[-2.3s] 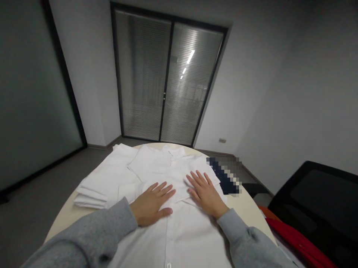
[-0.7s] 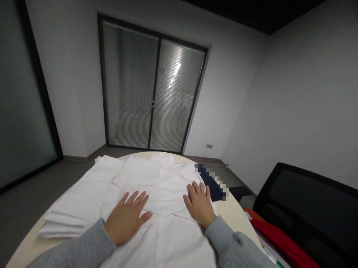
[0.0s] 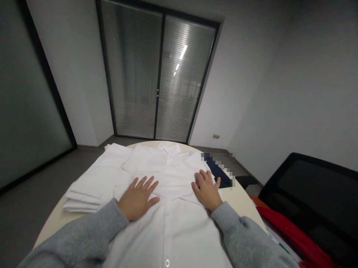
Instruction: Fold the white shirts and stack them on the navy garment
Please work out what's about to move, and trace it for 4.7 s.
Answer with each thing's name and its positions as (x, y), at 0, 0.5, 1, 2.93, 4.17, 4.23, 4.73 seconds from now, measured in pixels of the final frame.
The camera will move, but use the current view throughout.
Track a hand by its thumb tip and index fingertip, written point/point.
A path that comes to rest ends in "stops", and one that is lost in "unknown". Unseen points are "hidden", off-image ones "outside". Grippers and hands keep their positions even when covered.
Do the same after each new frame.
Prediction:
white button-up shirt: (167, 203) (167, 203) (167, 203) (175, 218) (173, 203) (174, 203) (171, 198)
left hand: (158, 199)/(157, 183) outside/(155, 232) outside (129, 181)/(128, 181) (135, 177)/(138, 176) (135, 177)/(137, 175) (157, 198)/(166, 186)
right hand: (195, 183)/(196, 175) (175, 227)/(170, 204) outside/(153, 267) (224, 192)/(223, 192) (216, 179)/(212, 172) (217, 178)/(212, 171) (194, 154)/(193, 153)

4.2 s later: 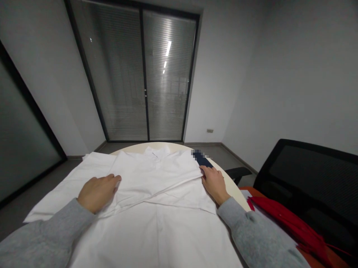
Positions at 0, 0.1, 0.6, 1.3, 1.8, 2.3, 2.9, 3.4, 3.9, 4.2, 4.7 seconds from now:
white button-up shirt: (157, 208) (158, 208) (159, 202) (161, 202) (161, 202) (160, 201) (159, 207) stops
left hand: (113, 186)/(119, 184) (113, 186)/(118, 183) (140, 206)/(150, 191) (143, 209)/(150, 189) (144, 209)/(151, 191) (144, 209)/(150, 191) (135, 196)/(130, 182) (142, 176)/(139, 164) (131, 165)/(126, 159) (133, 165)/(128, 158) (155, 206)/(157, 189)
right hand: (205, 176)/(200, 169) (205, 175)/(200, 167) (181, 152)/(181, 151) (186, 152)/(188, 150) (188, 152)/(189, 149) (184, 148)/(186, 145) (178, 168)/(179, 160) (167, 189)/(167, 176) (168, 193)/(168, 180) (169, 194)/(169, 181) (189, 225)/(183, 204)

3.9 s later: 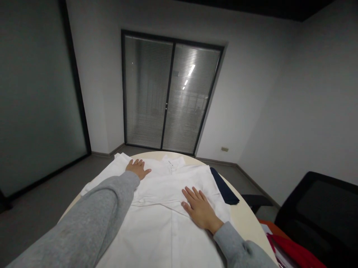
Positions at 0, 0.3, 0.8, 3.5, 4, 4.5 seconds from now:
white button-up shirt: (171, 212) (171, 212) (171, 212) (170, 227) (172, 226) (175, 224)
left hand: (150, 169)/(146, 163) (153, 170)/(149, 163) (170, 212)/(172, 197) (193, 167)/(190, 165) (179, 168)/(172, 160) (186, 173)/(187, 167)
right hand: (183, 203)/(183, 191) (183, 203)/(183, 191) (202, 239)/(196, 216) unknown

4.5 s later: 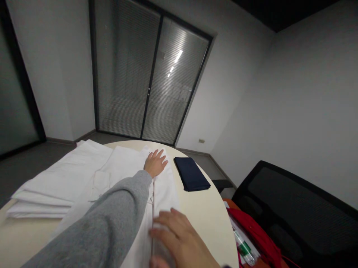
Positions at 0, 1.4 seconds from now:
white button-up shirt: (151, 212) (148, 199)
left hand: (165, 163)/(167, 157) (175, 153)/(175, 152)

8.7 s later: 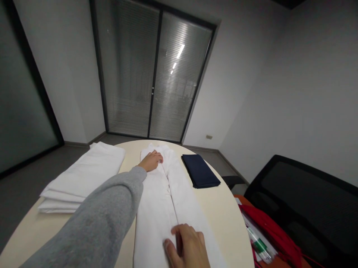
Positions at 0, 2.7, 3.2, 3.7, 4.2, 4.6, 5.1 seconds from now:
white button-up shirt: (167, 206) (154, 234) (157, 212) (159, 192) (158, 187) (158, 187) (159, 193)
left hand: (157, 162)/(162, 164) (163, 197)/(162, 181) (164, 199)/(163, 183) (165, 196)/(165, 180) (166, 197)/(166, 181) (166, 197)/(165, 181) (156, 161)/(154, 154)
right hand: (173, 241)/(173, 235) outside/(148, 255) (163, 164)/(164, 158) (161, 159)/(164, 158) (163, 157)/(164, 154) (154, 163)/(158, 156) (169, 157)/(172, 154)

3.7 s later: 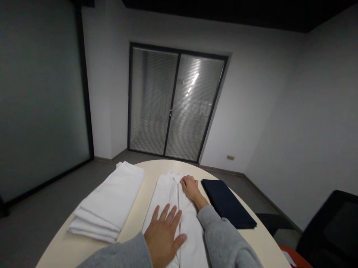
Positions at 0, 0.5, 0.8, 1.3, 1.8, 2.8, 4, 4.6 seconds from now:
white button-up shirt: (177, 225) (177, 220) (177, 220) (177, 226) (179, 217) (179, 222) (181, 224) (182, 227)
left hand: (186, 234)/(184, 211) (187, 235)/(186, 212) (186, 235)/(185, 213) (174, 186)/(172, 177) (165, 177)/(167, 174) (165, 181)/(169, 179) (168, 178)/(165, 178) (187, 194)/(189, 186)
right hand: (179, 183)/(182, 181) (181, 181)/(182, 177) (172, 187)/(175, 179) (187, 181)/(190, 177) (190, 178)/(192, 174) (191, 188)/(193, 185) (194, 189)/(196, 187) (191, 189)/(191, 183)

